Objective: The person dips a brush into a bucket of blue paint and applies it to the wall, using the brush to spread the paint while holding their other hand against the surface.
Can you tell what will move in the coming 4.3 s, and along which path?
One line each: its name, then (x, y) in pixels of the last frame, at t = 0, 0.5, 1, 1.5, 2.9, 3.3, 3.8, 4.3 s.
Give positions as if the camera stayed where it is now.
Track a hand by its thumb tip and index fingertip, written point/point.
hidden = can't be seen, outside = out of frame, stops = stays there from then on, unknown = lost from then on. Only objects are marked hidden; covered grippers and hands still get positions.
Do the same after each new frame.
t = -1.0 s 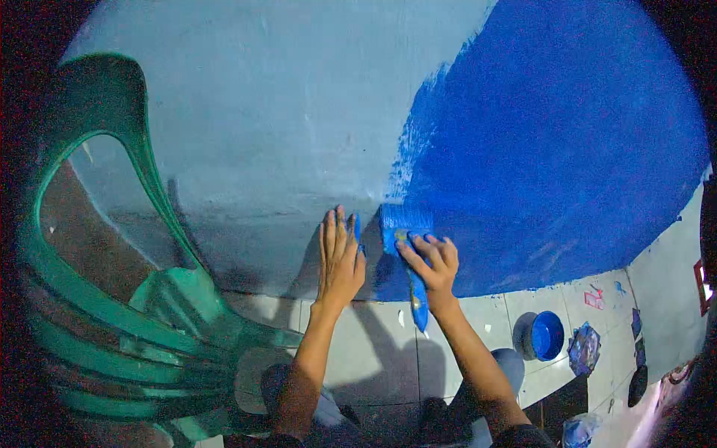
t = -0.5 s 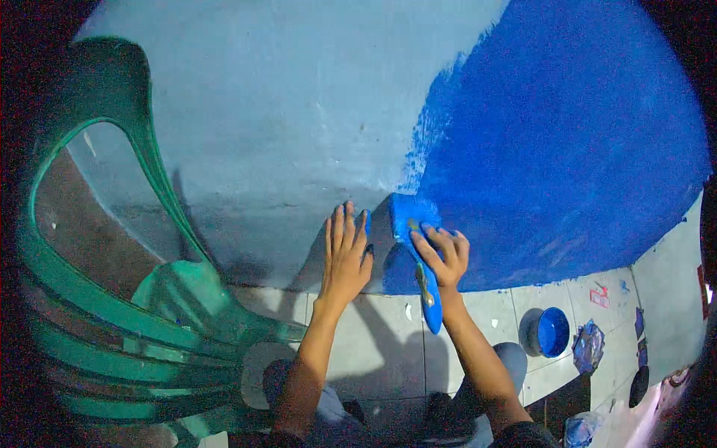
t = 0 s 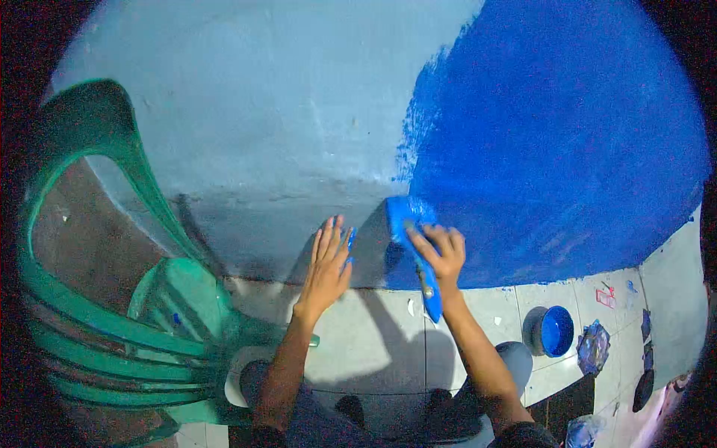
blue paintbrush: (418, 249) (411, 254) (421, 250) (430, 238) (419, 271) (430, 268) (468, 294) (512, 331)
left hand: (348, 259)/(351, 224) (365, 230)/(364, 190) (360, 230)/(364, 193) (364, 230)/(367, 194) (384, 254)/(387, 221) (381, 258)/(386, 229) (420, 280)/(439, 260) (482, 319)/(502, 304)
right hand: (421, 247)/(411, 228) (410, 254)/(400, 234) (421, 250)/(409, 234) (433, 234)/(427, 215) (424, 263)/(411, 245) (435, 266)/(426, 243) (470, 301)/(477, 281) (514, 337)/(522, 320)

